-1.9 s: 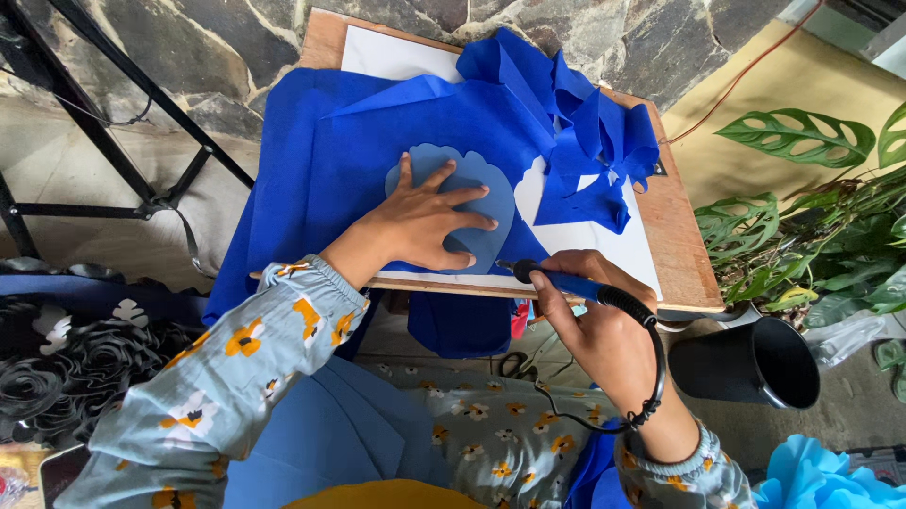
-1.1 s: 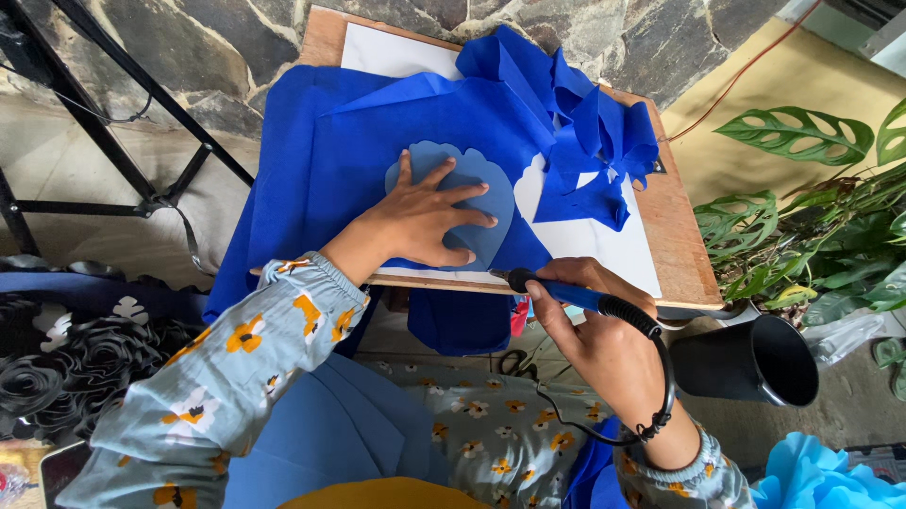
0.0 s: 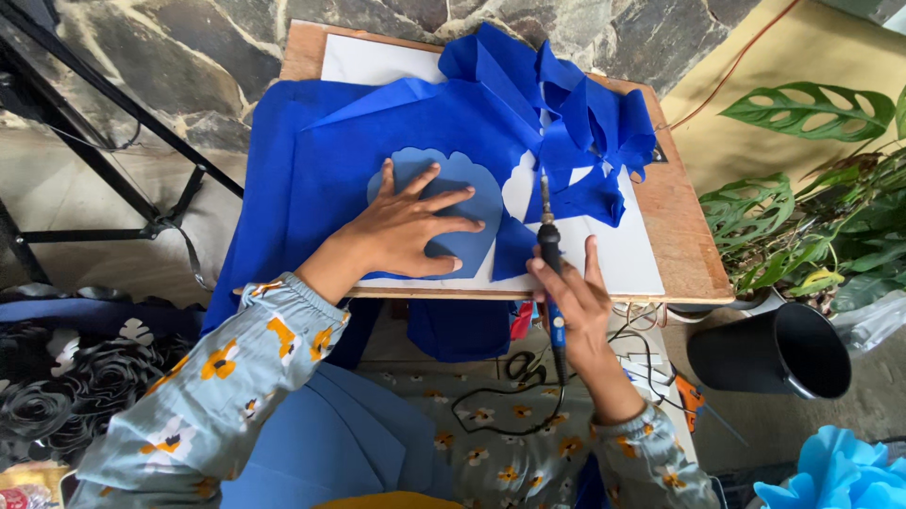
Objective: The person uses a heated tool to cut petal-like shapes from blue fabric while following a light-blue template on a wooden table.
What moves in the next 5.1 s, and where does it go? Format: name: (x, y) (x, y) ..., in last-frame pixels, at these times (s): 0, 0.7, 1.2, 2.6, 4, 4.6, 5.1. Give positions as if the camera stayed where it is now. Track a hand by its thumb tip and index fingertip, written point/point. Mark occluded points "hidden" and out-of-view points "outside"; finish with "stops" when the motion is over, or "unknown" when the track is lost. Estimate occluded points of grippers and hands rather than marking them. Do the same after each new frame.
blue and black soldering iron: (552, 276) (621, 258) (587, 262) (565, 234) (556, 198) (552, 182) (543, 167)
right hand: (530, 296)/(532, 259) (612, 283)/(604, 241) (568, 263)/(568, 253) (542, 233)/(551, 231) (533, 198)/(546, 202) (535, 190)/(548, 196) (517, 167)/(533, 177)

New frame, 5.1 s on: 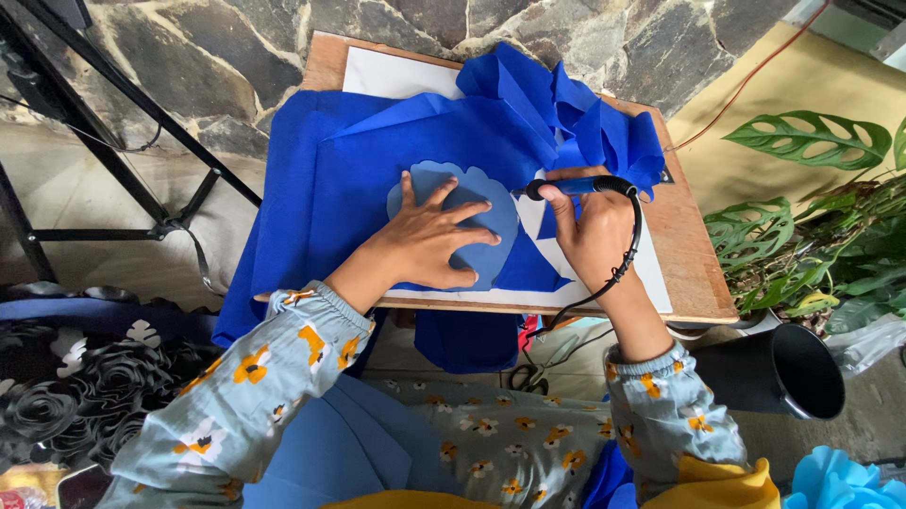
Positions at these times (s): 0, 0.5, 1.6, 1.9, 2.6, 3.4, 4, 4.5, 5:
blue and black soldering iron: (566, 185) (557, 174) (541, 161) (539, 158) (523, 149) (520, 152) (511, 143) (501, 140) (494, 139)
left hand: (466, 277)/(491, 246) (467, 278)/(492, 245) (466, 278)/(491, 246) (466, 279)/(491, 246) (467, 279)/(492, 246) (467, 278)/(490, 247) (469, 280)/(488, 246) (470, 278)/(475, 228) (467, 276)/(475, 227)
right hand: (541, 184)/(556, 194) (532, 172)/(545, 181) (518, 158)/(533, 166) (516, 156)/(528, 160) (502, 146)/(513, 150) (498, 152)/(509, 159) (491, 143)/(501, 149) (482, 138)/(492, 146) (473, 137)/(485, 144)

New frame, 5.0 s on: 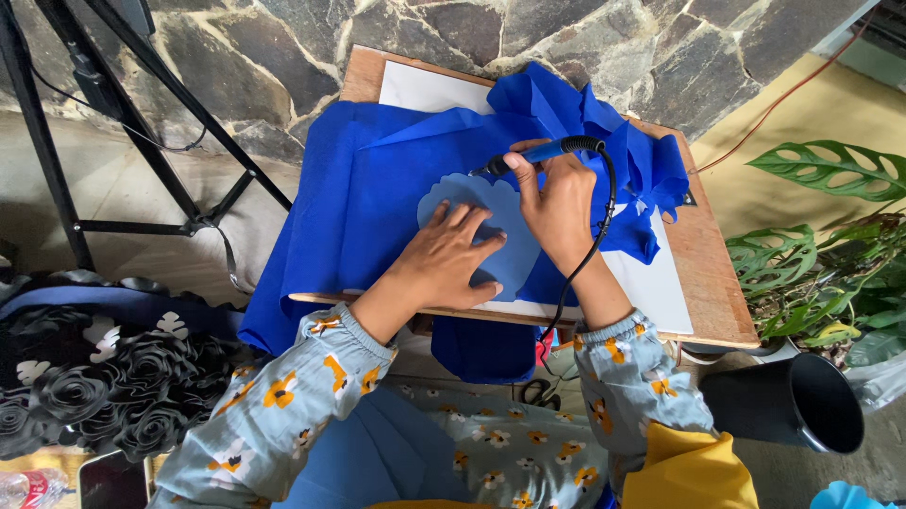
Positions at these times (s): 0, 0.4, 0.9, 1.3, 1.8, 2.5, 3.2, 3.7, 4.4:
blue and black soldering iron: (528, 156) (518, 155) (511, 153) (506, 156) (504, 158) (499, 160) (495, 163) (490, 166) (487, 175)
left hand: (493, 286)/(501, 239) (497, 287)/(501, 240) (497, 286)/(502, 238) (497, 287)/(493, 235) (496, 285)/(492, 236) (492, 285)/(493, 237) (497, 285)/(488, 243) (500, 283)/(486, 245) (500, 285)/(484, 255)
right hand: (509, 153)/(518, 160) (499, 151)/(508, 157) (490, 151)/(499, 154) (487, 155)/(495, 159) (483, 157)/(493, 163) (480, 161)/(488, 167) (473, 165)/(480, 167) (467, 168)/(470, 170) (465, 178)/(464, 180)

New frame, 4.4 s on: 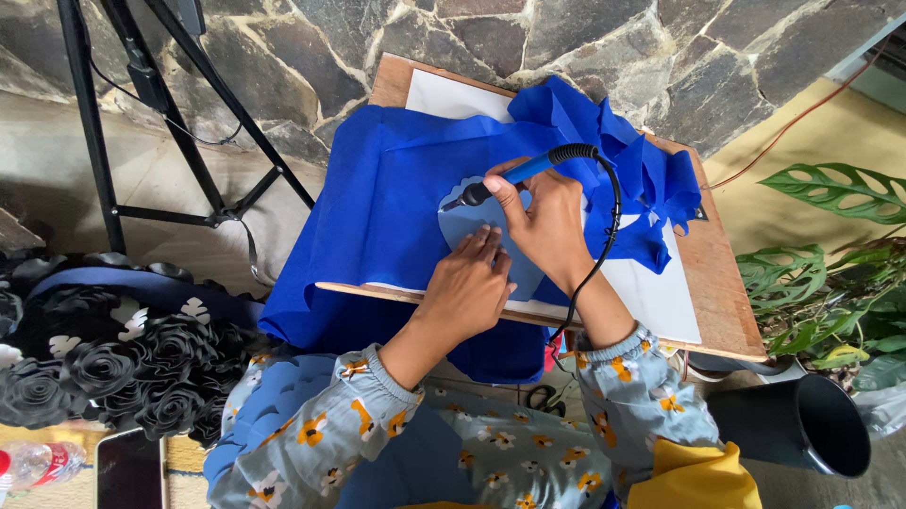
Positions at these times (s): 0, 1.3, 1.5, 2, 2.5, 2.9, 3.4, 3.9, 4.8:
blue and black soldering iron: (512, 177) (520, 191) (523, 193) (674, 194) (704, 378) (573, 348) (518, 307) (508, 300) (522, 316)
left hand: (516, 286)/(502, 256) (516, 287)/(501, 258) (516, 286)/(502, 259) (488, 279)/(496, 265) (488, 269)/(486, 234) (477, 257)/(495, 226) (477, 251)/(493, 215) (478, 246)/(492, 214) (480, 255)/(487, 223)
right hand: (491, 179)/(490, 182) (501, 192)/(497, 194) (504, 195)/(501, 196) (669, 188)/(652, 183) (700, 374)/(686, 352) (551, 347)/(555, 323) (499, 306)/(506, 290) (493, 290)/(498, 277) (502, 310)/(508, 294)

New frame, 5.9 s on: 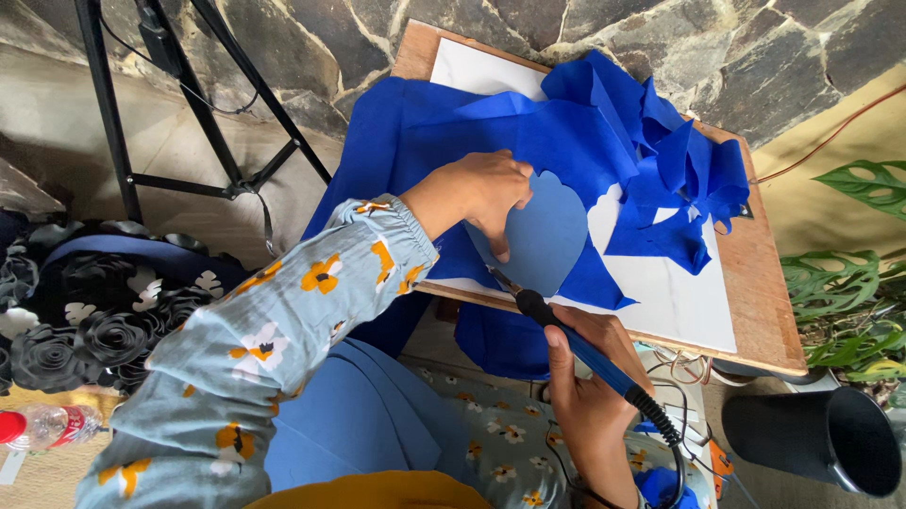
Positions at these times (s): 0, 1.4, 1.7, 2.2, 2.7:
blue and black soldering iron: (573, 344) (592, 357) (599, 367) (602, 370) (612, 375)
right hand: (550, 331)/(556, 312) (573, 346)/(576, 327) (581, 358)/(585, 337) (586, 360)/(588, 340) (597, 369)/(599, 347)

